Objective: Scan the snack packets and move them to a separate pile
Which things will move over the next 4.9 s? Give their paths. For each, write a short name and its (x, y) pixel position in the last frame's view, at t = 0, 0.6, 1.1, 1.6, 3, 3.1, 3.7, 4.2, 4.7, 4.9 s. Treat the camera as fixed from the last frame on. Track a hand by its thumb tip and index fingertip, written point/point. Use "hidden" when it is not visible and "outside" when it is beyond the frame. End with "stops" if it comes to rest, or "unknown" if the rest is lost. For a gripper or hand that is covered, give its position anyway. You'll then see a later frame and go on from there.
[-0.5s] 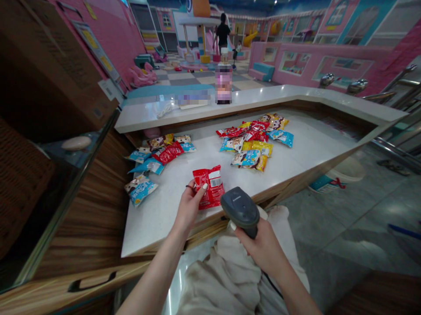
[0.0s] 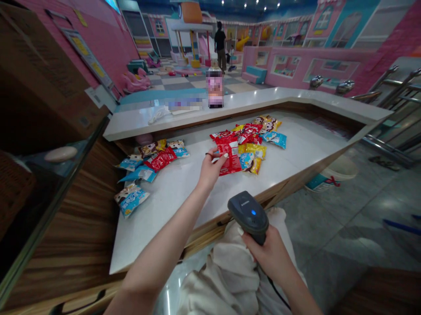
dark gray handheld barcode scanner: (249, 213) (250, 214) (247, 216) (246, 218) (230, 227) (231, 226) (248, 219) (251, 218) (243, 222) (245, 223)
red snack packet: (228, 158) (242, 151) stops
blue snack packet: (132, 199) (132, 199) (133, 198) (147, 197) (203, 186) (203, 186) (246, 133) (247, 139) stops
red snack packet: (160, 159) (160, 159) (160, 159) (160, 159) (160, 159) (160, 159) (160, 159) (160, 159) (172, 165) (189, 176)
left hand: (228, 154)/(222, 150) (214, 159)/(212, 149) (144, 206)/(127, 191) (146, 202)/(145, 194) (201, 184)/(201, 185) (201, 184)/(200, 185) (237, 144)/(242, 130) (218, 149)/(216, 136) (172, 163)/(169, 162) (189, 173)/(183, 168)
right hand: (244, 234)/(241, 232) (242, 235)/(246, 241) (239, 237)/(243, 245) (236, 243)/(247, 255) (230, 250)/(225, 244) (230, 250)/(225, 244) (247, 240)/(243, 237) (246, 239)/(244, 238) (238, 241)/(239, 243) (242, 244)/(242, 247)

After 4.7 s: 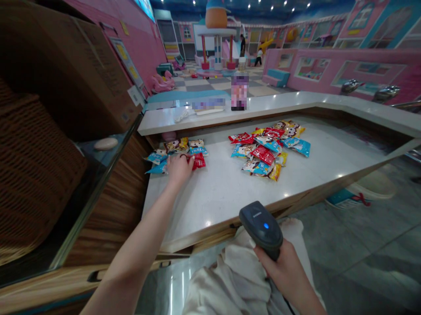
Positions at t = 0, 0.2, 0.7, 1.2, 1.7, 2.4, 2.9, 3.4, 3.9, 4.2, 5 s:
dark gray handheld barcode scanner: (261, 226) (264, 228) (264, 230) (261, 228) (252, 223) (248, 222) (247, 223) (247, 223) (248, 224) (247, 224) (261, 222)
red snack packet: (193, 162) (208, 173) (210, 183) (227, 182) (223, 185) (225, 184) (226, 184) (227, 184) (226, 185) (226, 184) (242, 155)
left hand: (193, 159)/(190, 158) (209, 171)/(202, 165) (217, 187)/(208, 176) (221, 178)/(226, 176) (226, 183)/(229, 178) (218, 175)/(227, 177) (219, 176)/(229, 177) (219, 175)/(229, 177) (219, 176)/(227, 177) (220, 175)/(228, 177) (241, 157)/(241, 152)
right hand: (256, 245)/(255, 247) (259, 249)/(259, 251) (259, 252)/(257, 251) (257, 250)/(253, 245) (248, 245)/(245, 240) (245, 243)/(242, 238) (245, 244)/(242, 242) (245, 244)/(242, 242) (245, 245)/(243, 243) (245, 245)/(243, 243) (257, 241)/(255, 236)

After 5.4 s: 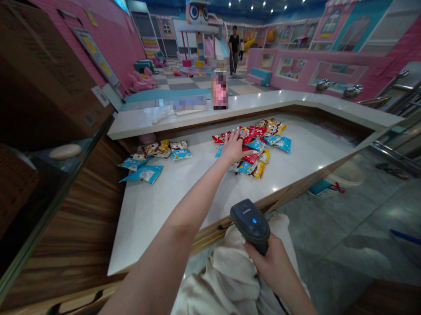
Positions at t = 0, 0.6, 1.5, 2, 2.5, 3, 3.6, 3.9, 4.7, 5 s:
dark gray handheld barcode scanner: (250, 221) (243, 226) (239, 227) (239, 225) (235, 219) (233, 218) (236, 219) (248, 220) (247, 223) (244, 221)
blue snack packet: (144, 175) (145, 174) (179, 182) (198, 187) (203, 188) (204, 187) (204, 187) (222, 147) (219, 162) (219, 162)
left hand: (255, 151)/(247, 130) (154, 175)/(144, 165) (178, 186)/(169, 172) (201, 185)/(203, 183) (206, 189)/(205, 182) (200, 185)/(204, 183) (200, 184)/(203, 182) (223, 155)/(224, 141) (213, 154)/(213, 140) (176, 157)/(182, 148)
right hand: (247, 243)/(245, 237) (237, 246)/(236, 243) (235, 250)/(234, 243) (234, 246)/(233, 241) (231, 240)/(229, 237) (229, 238)/(227, 236) (232, 241)/(230, 238) (243, 241)/(240, 234) (243, 244)/(241, 242) (241, 243)/(238, 241)

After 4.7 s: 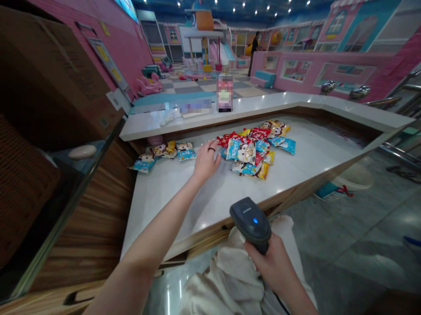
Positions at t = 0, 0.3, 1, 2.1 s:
blue snack packet: (186, 151) (187, 152) (200, 171) (214, 183)
left hand: (217, 155)/(217, 141) (182, 158)/(187, 149) (204, 182)/(201, 168) (212, 182)/(213, 178)
right hand: (247, 241)/(245, 240) (244, 240)/(242, 239) (244, 243)/(242, 239) (239, 241)/(236, 238)

